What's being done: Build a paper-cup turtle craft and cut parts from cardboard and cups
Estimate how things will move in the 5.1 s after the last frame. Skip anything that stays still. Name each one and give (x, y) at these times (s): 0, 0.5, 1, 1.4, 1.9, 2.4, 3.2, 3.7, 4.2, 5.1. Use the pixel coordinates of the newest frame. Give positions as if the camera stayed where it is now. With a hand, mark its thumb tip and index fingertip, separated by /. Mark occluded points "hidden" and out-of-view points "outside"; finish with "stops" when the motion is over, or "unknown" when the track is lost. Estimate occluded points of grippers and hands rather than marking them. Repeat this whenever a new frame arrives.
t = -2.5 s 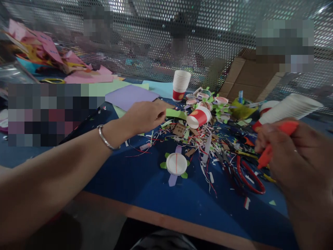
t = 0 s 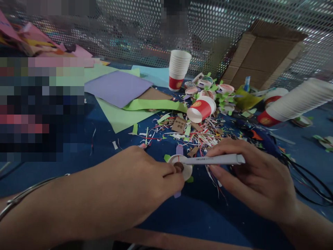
white pen: (213, 160) (207, 159) (205, 158) (207, 159) (215, 167) (216, 167) (201, 159) (225, 162) (212, 189) (207, 194)
left hand: (158, 184)/(164, 195) (158, 187)/(156, 198) (159, 189)/(158, 197) (158, 191)/(158, 197) (159, 191)/(154, 199) (158, 195)/(153, 201) (158, 194)/(169, 194) (171, 175)/(174, 182) (182, 159)/(178, 173) (184, 158)/(177, 168)
right hand: (214, 164)/(210, 158) (210, 163)/(204, 158) (208, 162)/(203, 156) (211, 165)/(205, 160) (216, 172)/(209, 167) (215, 169)/(209, 164) (203, 165)/(199, 157) (221, 164)/(217, 160) (208, 186)/(198, 188) (205, 193)/(195, 189)

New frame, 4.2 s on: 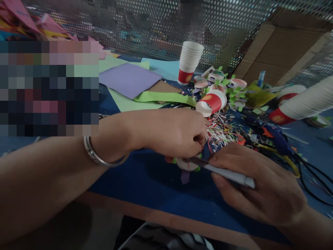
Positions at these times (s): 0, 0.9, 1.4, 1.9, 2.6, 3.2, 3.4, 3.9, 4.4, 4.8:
red marker: (227, 153) (227, 153) (227, 153) (227, 153) (228, 156) (238, 142) (259, 147) (225, 161) (223, 153) (230, 148)
white pen: (224, 172) (219, 178) (228, 179) (219, 179) (210, 180) stops
left hand: (192, 147)/(187, 160) (194, 146)/(187, 155) (193, 147)/(187, 156) (191, 148)/(196, 152) (177, 141)/(178, 141) (182, 154)/(182, 137) (186, 167)/(184, 139) (187, 169)/(184, 143) (185, 166)/(184, 147) (184, 166)/(184, 146)
right hand: (218, 172)/(209, 172) (214, 179)/(205, 174) (225, 185)/(211, 182) unknown

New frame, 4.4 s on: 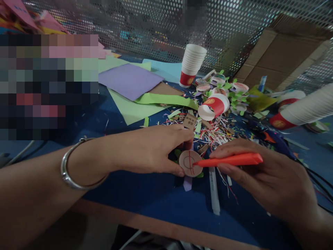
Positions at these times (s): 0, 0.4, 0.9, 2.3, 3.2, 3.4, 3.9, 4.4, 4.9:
red marker: (229, 161) (237, 155) (251, 155) (234, 177) (234, 164) (226, 160) (224, 170) (224, 156) (219, 166)
left hand: (188, 173)/(187, 153) (188, 173)/(187, 152) (178, 126)/(180, 129) (186, 171)/(199, 152) (186, 170)/(200, 151) (184, 170)/(199, 151) (192, 170)/(201, 149) (185, 168)/(200, 149) (189, 167)/(202, 149)
right hand: (220, 162)/(214, 158) (227, 156)/(221, 150) (237, 156)/(234, 148) (225, 176)/(217, 173) (220, 163)/(216, 161) (215, 160)/(210, 156) (214, 168)/(210, 168) (214, 158)/(210, 153) (212, 166)/(209, 168)

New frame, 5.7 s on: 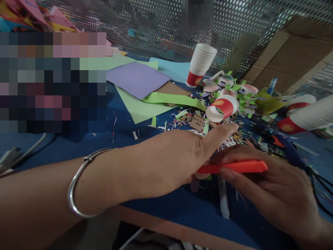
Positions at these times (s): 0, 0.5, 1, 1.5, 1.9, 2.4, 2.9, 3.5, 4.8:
red marker: (232, 167) (231, 169) (232, 165) (241, 164) (249, 168) (234, 169) (246, 170) (237, 178) (234, 178)
left hand: (193, 166)/(235, 126) (193, 166)/(235, 126) (197, 168)/(233, 127) (197, 169)/(234, 130) (196, 170)/(233, 133) (200, 168)/(232, 130) (196, 170)/(230, 135) (194, 168)/(229, 131) (193, 165)/(229, 134)
right hand: (222, 167)/(220, 165) (221, 168)/(218, 167) (221, 166)/(217, 163) (230, 162)/(226, 158) (235, 165)/(230, 164) (223, 167)/(217, 164) (235, 170)/(229, 164) (226, 175)/(220, 174) (224, 175)/(218, 174)

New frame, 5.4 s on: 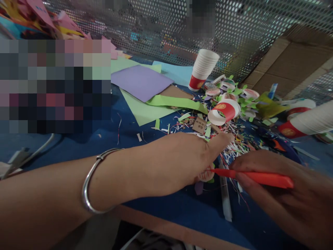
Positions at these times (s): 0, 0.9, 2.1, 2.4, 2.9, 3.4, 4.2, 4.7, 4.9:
paper-cup turtle craft: (204, 172) (205, 172) (205, 172) (205, 172) (204, 174) (204, 174) (225, 156) (241, 147) (238, 149)
red marker: (253, 177) (243, 177) (238, 165) (238, 175) (238, 169) (227, 151) (251, 166) (268, 181) (277, 189)
left hand: (204, 171)/(230, 140) (198, 170)/(230, 139) (207, 170)/(231, 142) (204, 169)/(226, 143) (204, 172)/(225, 145) (200, 171)/(233, 125) (214, 161)/(276, 95) (239, 165)/(278, 73) (251, 153)/(223, 90)
right hand: (245, 175)/(238, 172) (235, 176)/(231, 178) (225, 165)/(220, 164) (228, 171)/(221, 167) (230, 169)/(228, 173) (215, 156)/(211, 154) (244, 155)/(258, 166) (242, 154)/(240, 161) (245, 155)/(238, 159)

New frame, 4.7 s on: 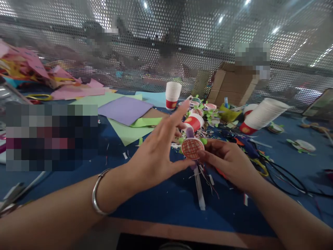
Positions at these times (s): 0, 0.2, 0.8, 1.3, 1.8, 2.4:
paper-cup turtle craft: (193, 148) (194, 150) (187, 134) (188, 135) (190, 140) (187, 139)
left hand: (193, 160)/(188, 105) (196, 150)/(178, 112) (191, 134)/(174, 118) (191, 135)/(175, 119) (192, 138)/(178, 121) (189, 138)/(177, 123)
right hand: (196, 152)/(202, 159) (198, 153)/(200, 158) (196, 157)/(198, 163) (196, 158)/(197, 164) (196, 156)/(200, 163) (194, 158)/(196, 163)

